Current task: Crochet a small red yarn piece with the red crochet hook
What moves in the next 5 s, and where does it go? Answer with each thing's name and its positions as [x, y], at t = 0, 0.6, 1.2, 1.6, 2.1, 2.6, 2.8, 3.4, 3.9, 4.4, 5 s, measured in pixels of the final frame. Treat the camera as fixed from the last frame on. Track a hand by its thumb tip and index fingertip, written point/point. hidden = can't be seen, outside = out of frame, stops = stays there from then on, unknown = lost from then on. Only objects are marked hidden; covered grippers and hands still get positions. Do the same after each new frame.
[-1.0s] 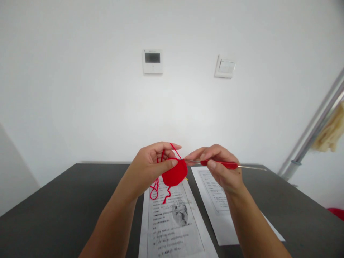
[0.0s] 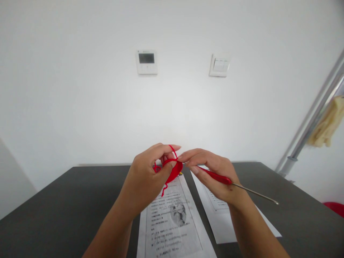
red-handled crochet hook: [218, 177] [203, 178] [209, 168] [213, 166] [215, 161] [205, 174] [206, 173] [194, 175] [195, 176] [207, 178] [213, 178]
small round red crochet piece: [173, 171] [174, 166] [168, 163] [168, 165] [168, 166] [166, 168] [165, 170] [170, 165] [169, 175] [152, 175] [146, 179]
left hand: [172, 159]/[180, 153] [180, 154]/[177, 140] [172, 152]/[173, 141] [174, 157]/[175, 147] [173, 159]/[174, 150] [175, 160]/[175, 152] [176, 161]/[175, 149] [176, 153]/[174, 133] [175, 164]/[179, 145] [165, 165]/[177, 143] [159, 169]/[176, 152]
right hand: [190, 167]/[184, 172] [183, 168]/[181, 164] [188, 160]/[180, 160] [189, 160]/[185, 164] [191, 159]/[189, 161] [184, 170]/[172, 164] [184, 168]/[172, 166] [178, 161]/[172, 159] [174, 167]/[168, 166] [182, 173]/[174, 170] [190, 174]/[183, 170]

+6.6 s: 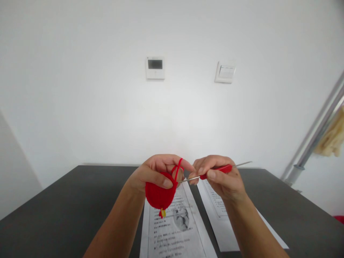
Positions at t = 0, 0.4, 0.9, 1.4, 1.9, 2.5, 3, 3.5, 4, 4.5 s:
red-handled crochet hook: [216, 171] [226, 174] [221, 166] [208, 167] [212, 167] [219, 171] [217, 165] [213, 179] [219, 168] [222, 166]
small round red crochet piece: [161, 192] [164, 188] [170, 188] [165, 184] [164, 179] [161, 179] [167, 180] [174, 176] [176, 168] [178, 175]
left hand: [172, 185]/[189, 171] [177, 180]/[189, 170] [181, 182]/[190, 170] [179, 175]/[186, 161] [179, 169]/[185, 152] [174, 172]/[192, 158] [182, 176]/[181, 166] [188, 170]/[184, 139] [181, 158]/[180, 139] [183, 163]/[181, 143]
right hand: [208, 175]/[201, 174] [212, 183]/[207, 180] [211, 166]/[205, 170] [199, 165]/[194, 166] [202, 165]/[197, 163] [207, 173]/[203, 171] [208, 162]/[204, 164] [189, 172]/[188, 171] [195, 164]/[197, 165] [206, 164]/[204, 165]

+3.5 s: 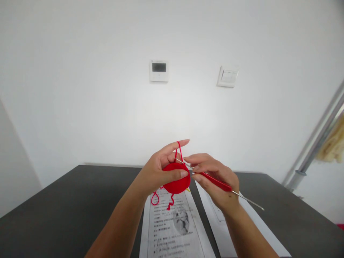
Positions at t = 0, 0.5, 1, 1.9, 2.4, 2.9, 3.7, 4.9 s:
red-handled crochet hook: [216, 182] [222, 172] [226, 170] [220, 183] [213, 190] [217, 173] [217, 182] [214, 182]
small round red crochet piece: [176, 178] [179, 171] [181, 178] [182, 172] [184, 172] [176, 168] [176, 174] [172, 179]
left hand: [191, 172]/[187, 142] [184, 160]/[183, 141] [186, 166]/[184, 146] [183, 161]/[182, 141] [193, 158]/[181, 139] [180, 156]/[179, 138] [188, 165]/[188, 148] [183, 171]/[190, 148]
right hand: [192, 175]/[192, 173] [198, 167]/[201, 168] [209, 168]/[207, 168] [194, 171]/[190, 173] [192, 172]/[188, 170] [195, 164]/[190, 166] [192, 173]/[184, 172] [188, 174]/[184, 173]

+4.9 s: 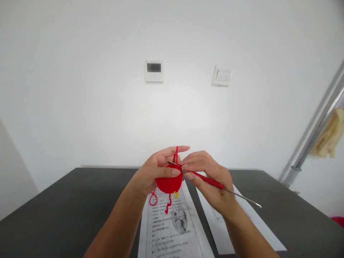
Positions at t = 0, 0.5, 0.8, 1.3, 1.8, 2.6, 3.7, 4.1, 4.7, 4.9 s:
red-handled crochet hook: [210, 181] [221, 176] [222, 181] [221, 179] [224, 172] [224, 185] [201, 181] [220, 172] [214, 182] [214, 181]
small round red crochet piece: [169, 179] [158, 177] [166, 179] [175, 177] [176, 177] [176, 171] [177, 170] [176, 169] [174, 173] [179, 174]
left hand: [180, 171]/[186, 148] [171, 172]/[182, 154] [181, 175]/[185, 152] [185, 168]/[185, 147] [183, 167]/[182, 151] [176, 162]/[182, 152] [180, 156]/[177, 140] [179, 159]/[180, 147] [184, 166]/[184, 153] [187, 166]/[184, 147]
right hand: [185, 174]/[180, 173] [202, 173]/[199, 171] [197, 175]/[195, 173] [193, 172]/[192, 171] [203, 168]/[202, 167] [196, 172]/[192, 178] [186, 165]/[180, 164] [196, 165]/[193, 167] [189, 173]/[182, 173] [191, 168]/[185, 170]

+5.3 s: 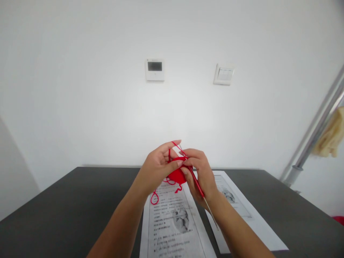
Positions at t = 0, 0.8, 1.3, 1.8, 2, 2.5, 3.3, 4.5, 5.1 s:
red-handled crochet hook: [197, 183] [213, 180] [221, 179] [222, 175] [221, 173] [219, 180] [219, 173] [228, 177] [229, 179]
small round red crochet piece: [177, 171] [173, 179] [160, 178] [159, 182] [167, 179] [175, 174] [173, 176] [177, 172] [176, 170]
left hand: [184, 161]/[183, 143] [183, 168]/[190, 152] [173, 166]/[184, 151] [174, 177]/[182, 163] [181, 173]/[183, 159] [186, 167]/[186, 148] [178, 166]/[179, 151] [179, 160]/[182, 149] [177, 159]/[186, 156]
right hand: [183, 166]/[180, 166] [187, 170]/[182, 171] [196, 174]/[192, 174] [203, 175]/[199, 174] [201, 172]/[198, 170] [193, 170]/[188, 169] [197, 167]/[193, 167] [202, 169]/[197, 175] [199, 168]/[197, 175]

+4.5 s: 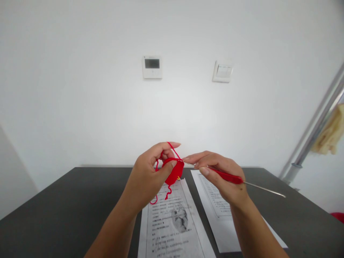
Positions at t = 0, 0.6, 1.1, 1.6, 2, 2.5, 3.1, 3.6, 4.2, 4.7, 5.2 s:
red-handled crochet hook: [226, 176] [227, 178] [225, 181] [213, 181] [201, 184] [217, 171] [211, 183] [210, 175] [207, 179] [216, 177] [218, 172]
small round red crochet piece: [174, 171] [173, 170] [173, 170] [177, 173] [178, 169] [172, 168] [174, 177] [176, 170] [169, 179] [156, 179] [161, 176]
left hand: [176, 159]/[179, 147] [174, 158]/[183, 155] [173, 158]/[183, 154] [181, 159]/[175, 141] [187, 156]/[179, 139] [175, 159]/[179, 146] [182, 166]/[182, 157] [185, 162]/[179, 138] [178, 170]/[185, 149] [170, 168]/[181, 144] [175, 173]/[181, 152]
right hand: [199, 168]/[194, 174] [197, 167]/[194, 175] [195, 169]/[191, 177] [188, 172]/[185, 169] [186, 166]/[182, 163] [193, 164]/[189, 167] [185, 172]/[179, 172] [188, 164]/[185, 164] [184, 170]/[178, 172] [193, 174]/[185, 174] [201, 170]/[195, 169]

